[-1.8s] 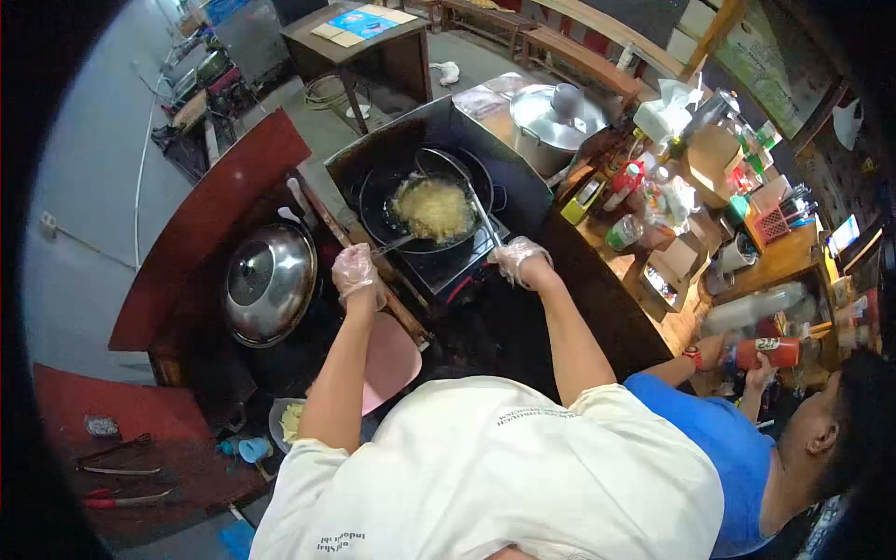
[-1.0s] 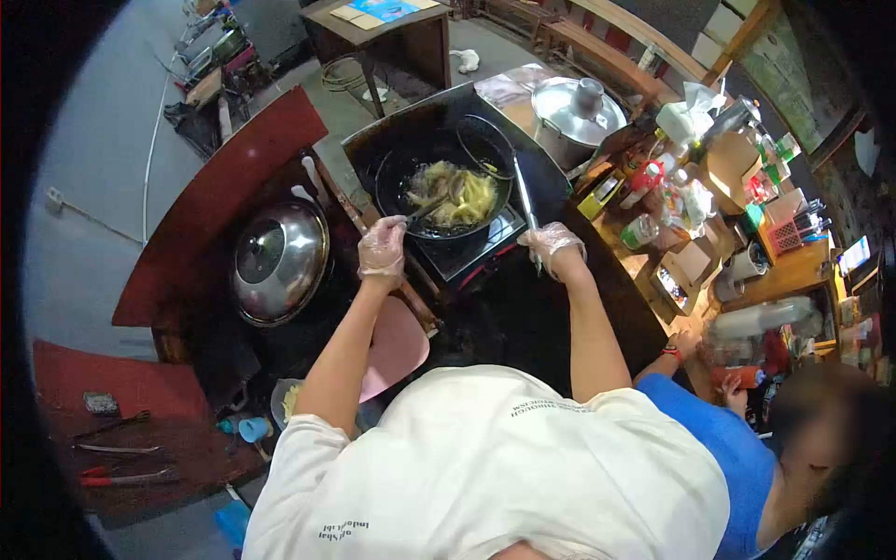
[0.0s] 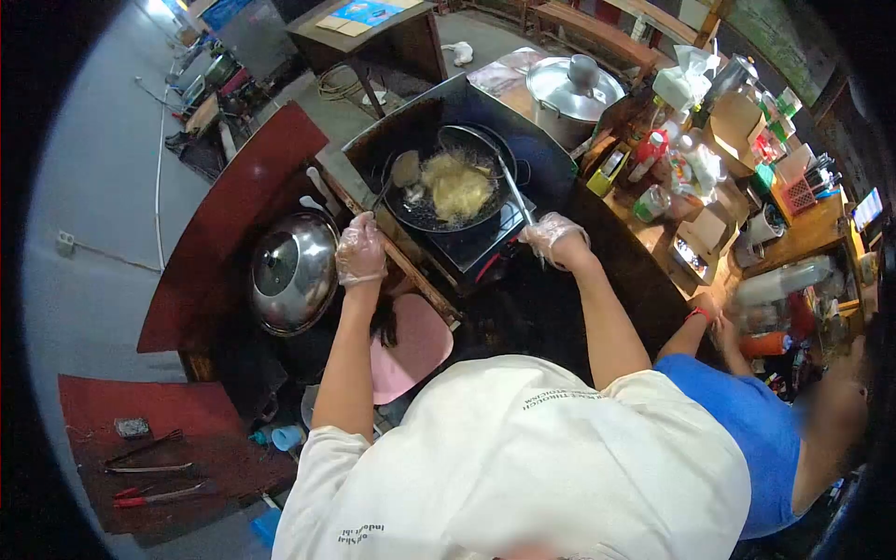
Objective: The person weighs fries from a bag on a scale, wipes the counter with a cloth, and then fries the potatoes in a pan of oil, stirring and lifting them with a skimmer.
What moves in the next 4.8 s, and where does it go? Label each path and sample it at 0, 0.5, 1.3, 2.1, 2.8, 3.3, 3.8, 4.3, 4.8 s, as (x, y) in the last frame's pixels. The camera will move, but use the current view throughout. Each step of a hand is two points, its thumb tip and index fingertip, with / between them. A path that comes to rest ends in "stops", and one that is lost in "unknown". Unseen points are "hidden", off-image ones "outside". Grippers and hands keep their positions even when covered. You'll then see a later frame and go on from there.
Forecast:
wire mesh skimmer with steel handle: (496, 165) (501, 169) (508, 154) (508, 162) (481, 235) (484, 233) (469, 264) (458, 254) (462, 251)
metal ladle with reddish grip: (388, 192) (409, 227) (427, 201) (391, 201) (396, 221) (412, 242) stops
left hand: (372, 223)/(372, 216) (377, 229)/(382, 230) (398, 224)/(400, 221) (368, 255)/(365, 240) (366, 260)/(361, 251) (430, 280)/(411, 273) (471, 309)/(465, 316) (438, 311)/(437, 303) (435, 317)/(438, 301)
right hand: (525, 235)/(537, 242) (525, 241)/(540, 252) (529, 226)/(531, 239) (547, 238)/(554, 248) (491, 310)/(494, 317) (467, 307)/(472, 316) (494, 348)/(493, 359) (487, 366)/(485, 373) (519, 361)/(520, 359)

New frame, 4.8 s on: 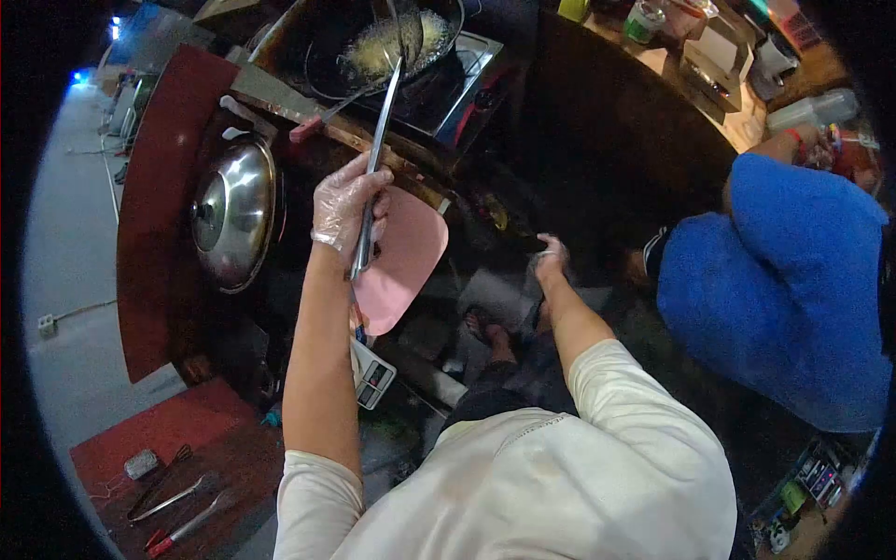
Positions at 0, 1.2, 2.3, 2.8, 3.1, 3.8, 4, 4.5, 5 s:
wire mesh skimmer with steel handle: (398, 70) (499, 236) (496, 244) (467, 91) outside outside outside outside outside
metal ladle with reddish grip: (343, 104) (343, 104) (343, 104) (343, 104) (343, 104) (345, 83) (346, 72) (275, 56) (347, 66)
left hand: (388, 174)/(387, 154) (481, 307)/(486, 310) (413, 344)/(413, 311) (407, 281)/(410, 260) (419, 109)/(426, 116) (310, 104)/(298, 118) (310, 80)/(314, 88) (254, 83)/(254, 79) (315, 70)/(324, 72)
right hand: (539, 237)/(540, 235) (577, 231)/(571, 236) (518, 291)/(509, 287) (401, 372)/(390, 337) (432, 222)/(415, 225) (458, 22)/(471, 26) (477, 27)/(486, 29) (518, 54)/(529, 58) (504, 56)/(515, 64)

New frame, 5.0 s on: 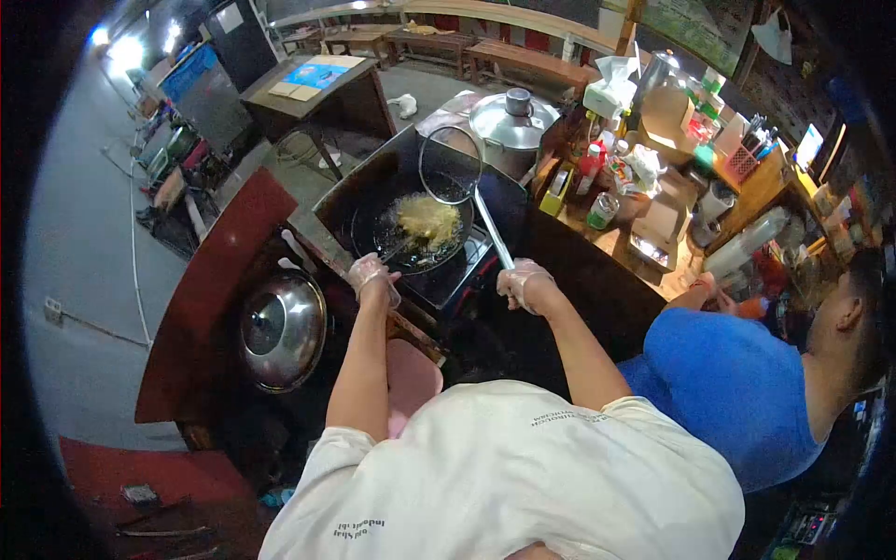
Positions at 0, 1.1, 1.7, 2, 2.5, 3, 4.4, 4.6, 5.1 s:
wire mesh skimmer with steel handle: (470, 190) (473, 190) (457, 191) (451, 200) (454, 215) (462, 212) (461, 210) stops
metal ladle with reddish grip: (393, 255) (361, 227) (370, 230) (359, 254) (395, 268) (391, 270) (385, 272) (360, 260) (366, 260)
left hand: (373, 254)/(378, 257) (347, 256)/(347, 249) (347, 260)/(350, 252) (342, 269)/(340, 263) (363, 274)/(367, 274) (369, 277)/(371, 274) (367, 305)/(368, 297) (354, 294)/(352, 286) (348, 290)/(344, 285)
right hand: (497, 283)/(503, 288) (505, 274)/(512, 275) (496, 257)/(503, 259) (492, 257)/(498, 259) (500, 273)/(508, 282) (505, 281)/(508, 283) (507, 267)/(518, 270) (505, 268)/(516, 270) (504, 267)/(508, 276)

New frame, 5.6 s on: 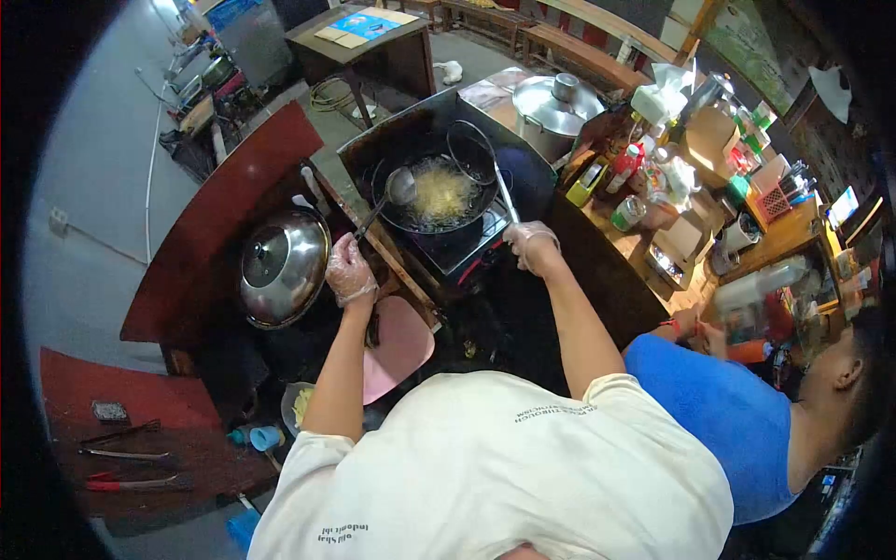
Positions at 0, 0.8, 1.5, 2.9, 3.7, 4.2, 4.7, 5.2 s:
wire mesh skimmer with steel handle: (491, 171) (473, 171) (469, 169) (472, 185) (435, 214) (440, 287) (454, 385) (461, 373)
metal ladle with reddish grip: (378, 210) (373, 210) (399, 205) (386, 217) (395, 221) stops
left hand: (353, 242)/(349, 235) (348, 250)/(344, 241) (378, 238)/(384, 230) (361, 232)/(352, 229) (434, 301)/(424, 297) (410, 337)/(406, 331) (422, 437)/(424, 436) (434, 416)/(436, 423)
right hand: (504, 234)/(509, 241) (499, 237)/(503, 245) (491, 246)/(500, 252) (497, 245)/(500, 253) (406, 324)/(407, 323) (428, 435)/(434, 435) (512, 485)/(520, 487) (546, 491)/(552, 492)

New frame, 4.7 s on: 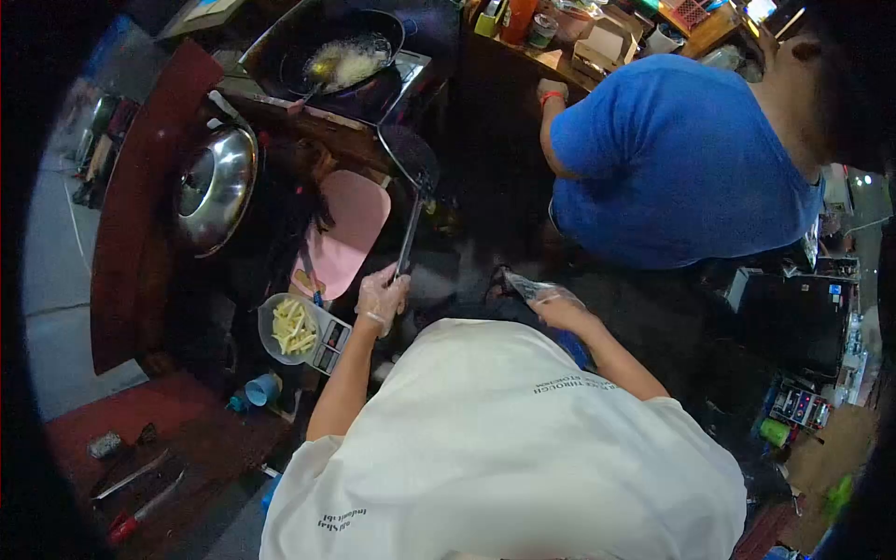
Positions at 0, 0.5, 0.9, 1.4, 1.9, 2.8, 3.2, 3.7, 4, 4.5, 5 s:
wire mesh skimmer with steel handle: (419, 193) (424, 200) (425, 205) (441, 218) (434, 205) (420, 58) (378, 33) (377, 42) (382, 36) stops
left hand: (408, 276)/(410, 276) (415, 262)/(419, 270) (407, 271)/(409, 277) (411, 284)/(410, 273) (403, 285)/(401, 267) (405, 162)/(385, 143) (378, 83)/(365, 82) (372, 79)/(360, 78) (469, 66)/(445, 27) (455, 104)/(461, 80) (442, 99)/(456, 67)
right hand: (528, 302)/(537, 306) (567, 305)/(573, 308) (566, 324)/(570, 321) (558, 329)/(562, 331) (524, 312)/(529, 310) (417, 199)/(400, 186) (436, 131)/(414, 112) (436, 62)/(412, 98) (455, 23)/(434, 30) (483, 36)/(441, 49) (499, 49)/(457, 52)

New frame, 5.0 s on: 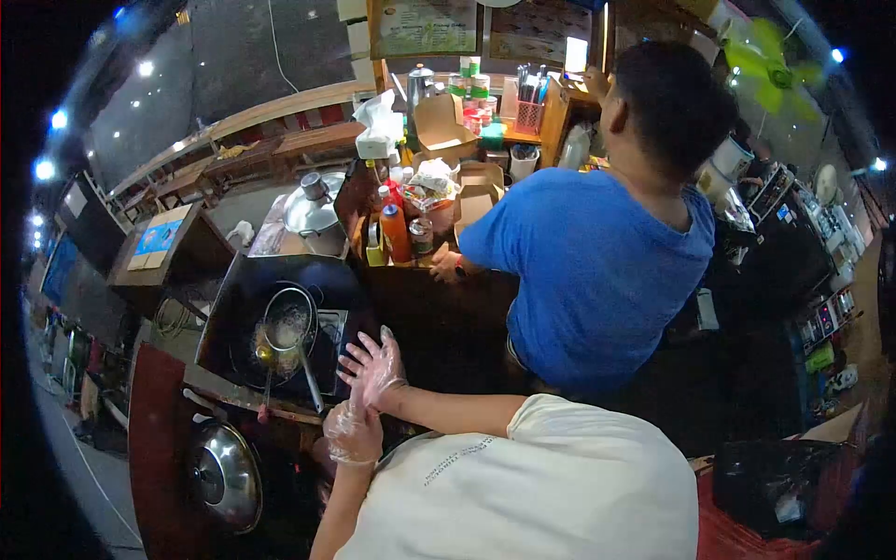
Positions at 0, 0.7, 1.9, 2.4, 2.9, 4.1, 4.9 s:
wire mesh skimmer with steel handle: (298, 346) (298, 346) (295, 341) (293, 342) (286, 327) (289, 312) (294, 299)
metal ladle with reddish grip: (267, 382) (267, 382) (267, 382) (267, 378) (265, 368) (270, 377) (233, 364)
left hand: (365, 407)/(361, 383) (381, 410)/(382, 384) (278, 400)/(252, 399) (265, 402)/(255, 409) (255, 391)/(255, 395) (249, 387)/(252, 386) (235, 397)/(230, 387)
right hand: (386, 328)/(359, 333) (505, 69)/(500, 72) (308, 389)/(325, 410) (303, 394)/(315, 399) (310, 366)/(323, 365) (334, 352)/(349, 356) (337, 353)/(351, 352)

